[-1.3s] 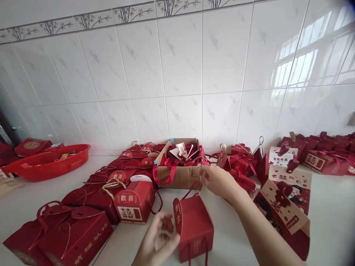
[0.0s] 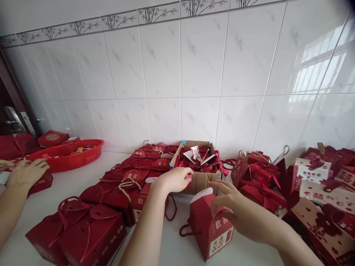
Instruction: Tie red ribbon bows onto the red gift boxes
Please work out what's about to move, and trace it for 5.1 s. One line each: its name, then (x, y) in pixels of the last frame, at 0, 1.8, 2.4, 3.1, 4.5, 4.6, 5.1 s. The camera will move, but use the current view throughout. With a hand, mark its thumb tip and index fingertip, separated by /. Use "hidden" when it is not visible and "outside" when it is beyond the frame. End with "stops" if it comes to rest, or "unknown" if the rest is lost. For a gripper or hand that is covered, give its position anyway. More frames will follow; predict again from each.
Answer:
small red gift box with cord handle: (211, 225) (218, 226) (218, 226) (218, 226) (213, 223) stops
red satin ribbon: (189, 176) (230, 196) (249, 213) (284, 242) (290, 259) stops
left hand: (191, 180)/(195, 179) (194, 156)/(188, 149) (239, 185)/(233, 190) (228, 181)/(221, 196) (214, 201)/(217, 197) (214, 201)/(218, 198) (213, 202)/(220, 199)
right hand: (229, 214)/(217, 222) (309, 202)/(278, 179) (240, 188)/(229, 177) (246, 196)/(267, 213) (244, 214)/(267, 218) stops

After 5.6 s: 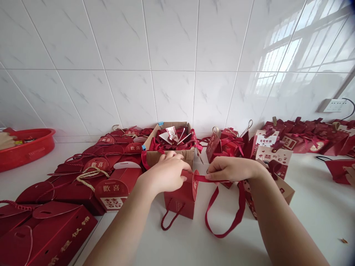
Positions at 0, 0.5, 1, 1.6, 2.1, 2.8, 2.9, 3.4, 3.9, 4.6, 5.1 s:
small red gift box with cord handle: (181, 195) (178, 190) (183, 188) (182, 192) (181, 194) (182, 198) (181, 198) (180, 199) (180, 196) stops
red satin ribbon: (240, 207) (218, 187) (208, 186) (204, 194) (207, 201) (209, 207) (208, 205) (207, 206) (188, 184) (169, 174) (161, 172)
left hand: (184, 178)/(192, 173) (184, 164)/(185, 172) (182, 149)/(179, 160) (173, 177)/(163, 183) (169, 178)/(163, 184) (169, 179)/(162, 185) (169, 178)/(161, 185) (168, 173)/(165, 176) (157, 130)/(161, 138) (147, 130)/(143, 140) (138, 119)/(142, 128)
right hand: (205, 178)/(222, 182) (200, 179)/(213, 180) (189, 158)/(188, 163) (182, 161)/(184, 169) (178, 174)/(180, 180) (175, 173)/(176, 179) (174, 172)/(175, 179) (173, 169)/(174, 176) (201, 173)/(203, 176) (201, 193)/(204, 189) (206, 189)/(210, 193)

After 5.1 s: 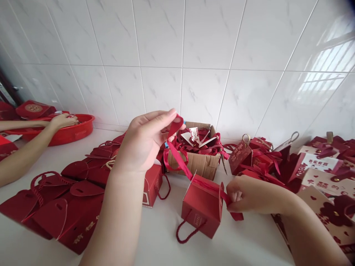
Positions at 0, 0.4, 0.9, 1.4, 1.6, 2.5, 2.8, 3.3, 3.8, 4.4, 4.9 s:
small red gift box with cord handle: (202, 206) (202, 206) (202, 206) (202, 206) (202, 206) (202, 206) (202, 206) (202, 206) (202, 206) (213, 212) (216, 225)
red satin ribbon: (190, 176) (191, 178) (198, 182) (204, 186) (206, 187) (209, 182) (210, 183) (213, 187) (214, 188) (220, 194) (219, 205)
left hand: (177, 112)/(180, 123) (165, 104)/(171, 110) (183, 126)/(182, 100) (186, 128)/(185, 124) (187, 126)/(187, 118) (211, 131)/(204, 123) (211, 132)/(204, 126) (201, 115)/(201, 112) (197, 110)/(192, 113) (205, 115)/(197, 116) (206, 120)/(199, 120)
right hand: (237, 207)/(242, 212) (241, 176)/(239, 178) (251, 157)/(249, 159) (259, 146)/(255, 152) (261, 145)/(260, 146) (243, 135)/(238, 147) (252, 133)/(242, 142) (262, 135)/(257, 149) (262, 134)/(249, 138) (281, 128)/(264, 134) (277, 133)/(266, 144)

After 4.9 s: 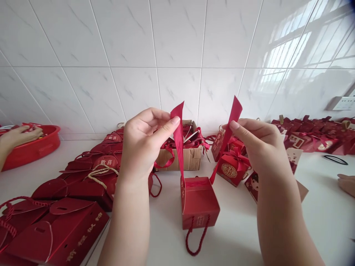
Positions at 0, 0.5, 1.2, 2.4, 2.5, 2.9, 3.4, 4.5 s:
red satin ribbon: (197, 185) (200, 186) (206, 133) (207, 139) (206, 144) (204, 158) (200, 156) (199, 186)
left hand: (179, 121)/(174, 122) (181, 119)/(177, 120) (211, 134)/(202, 132) (214, 148)/(204, 143) (210, 157)/(206, 145) (200, 152)/(200, 159) (205, 154)/(186, 162) (119, 201)/(134, 177)
right hand: (231, 124)/(227, 134) (229, 127)/(227, 139) (216, 133)/(213, 134) (212, 136)/(204, 139) (214, 136)/(205, 138) (215, 156)/(207, 161) (207, 155)/(200, 162) (269, 204)/(268, 208)

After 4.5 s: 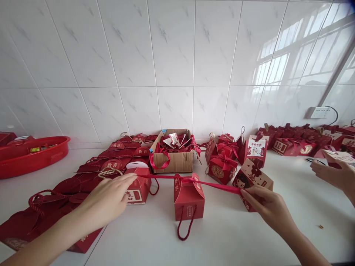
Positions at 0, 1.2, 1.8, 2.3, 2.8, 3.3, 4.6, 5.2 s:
small red gift box with cord handle: (189, 197) (192, 201) (192, 200) (194, 199) (194, 200) (191, 203) (197, 204) (197, 204)
red satin ribbon: (189, 180) (192, 190) (192, 190) (194, 189) (195, 190) (192, 192) (199, 183) (203, 180)
left hand: (126, 191)/(137, 175) (143, 221)/(140, 227) (187, 194)/(180, 183) (186, 189)/(177, 193) (190, 191)/(182, 189) (187, 185)/(178, 190) (186, 182)/(184, 178) (203, 175)/(203, 176)
right hand: (242, 192)/(244, 198) (242, 202)/(240, 198) (201, 195)/(207, 197) (204, 187)/(214, 195) (202, 181)/(212, 191) (201, 183)/(213, 194) (211, 182)/(207, 179) (201, 181)/(200, 182)

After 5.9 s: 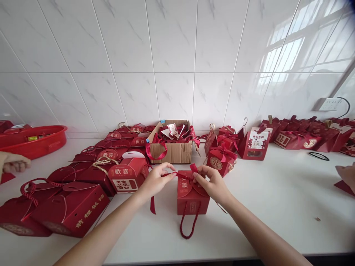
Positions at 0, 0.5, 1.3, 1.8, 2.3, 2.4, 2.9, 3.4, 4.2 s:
small red gift box with cord handle: (193, 194) (193, 194) (193, 194) (193, 194) (193, 194) (193, 194) (193, 194) (190, 203) (188, 198)
red satin ribbon: (187, 174) (188, 171) (190, 173) (191, 175) (190, 176) (190, 176) (190, 178) (189, 177) (192, 185)
left hand: (177, 172)/(176, 174) (190, 170)/(195, 170) (189, 174)/(185, 174) (190, 179)/(189, 179) (190, 179)/(188, 179) (189, 179)/(188, 180) (186, 177)/(188, 182) (188, 184)/(187, 183) (183, 184)/(185, 186)
right hand: (193, 173)/(194, 180) (191, 178)/(191, 183) (191, 175)/(190, 183) (192, 176)/(200, 173) (193, 177)/(192, 176) (193, 180)/(190, 179) (191, 180)/(192, 188) (189, 180)/(187, 188) (215, 159)/(224, 170)

